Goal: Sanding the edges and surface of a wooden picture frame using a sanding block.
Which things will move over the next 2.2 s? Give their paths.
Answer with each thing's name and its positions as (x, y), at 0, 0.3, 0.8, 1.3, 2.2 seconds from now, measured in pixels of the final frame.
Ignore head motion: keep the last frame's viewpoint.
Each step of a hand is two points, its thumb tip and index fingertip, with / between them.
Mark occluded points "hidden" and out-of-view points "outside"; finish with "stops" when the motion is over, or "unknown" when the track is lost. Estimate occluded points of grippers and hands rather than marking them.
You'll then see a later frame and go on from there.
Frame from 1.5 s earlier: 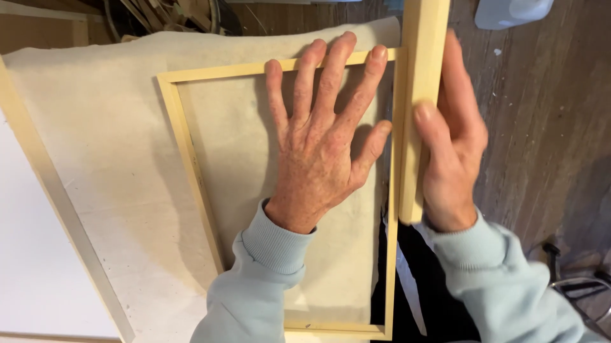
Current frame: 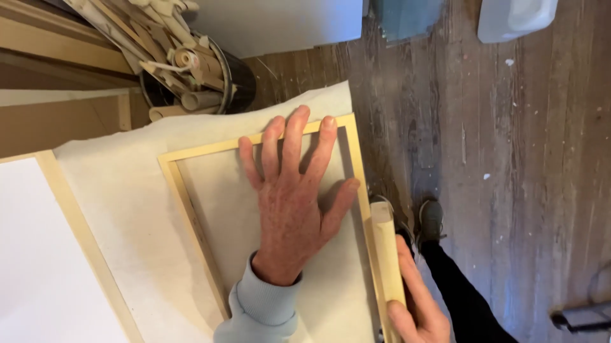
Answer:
long wooden sanding block: (390, 281) (362, 170) (382, 267) (384, 247) (383, 106)
left hand: (360, 177)/(332, 120) (352, 175)/(322, 117) (348, 172)/(318, 111) (360, 164)/(335, 103) (376, 140)/(349, 85)
right hand: (386, 284)/(394, 229) (364, 193)/(372, 134) (374, 265)/(385, 202) (383, 255)/(393, 200) (384, 116)/(396, 51)

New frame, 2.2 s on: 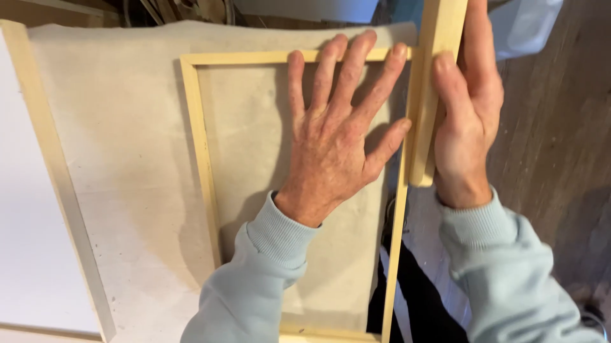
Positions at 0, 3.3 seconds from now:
long wooden sanding block: (434, 76) outside
left hand: (411, 117)/(401, 47) (437, 82)/outside
right hand: (433, 87)/(465, 15) outside/(433, 316)

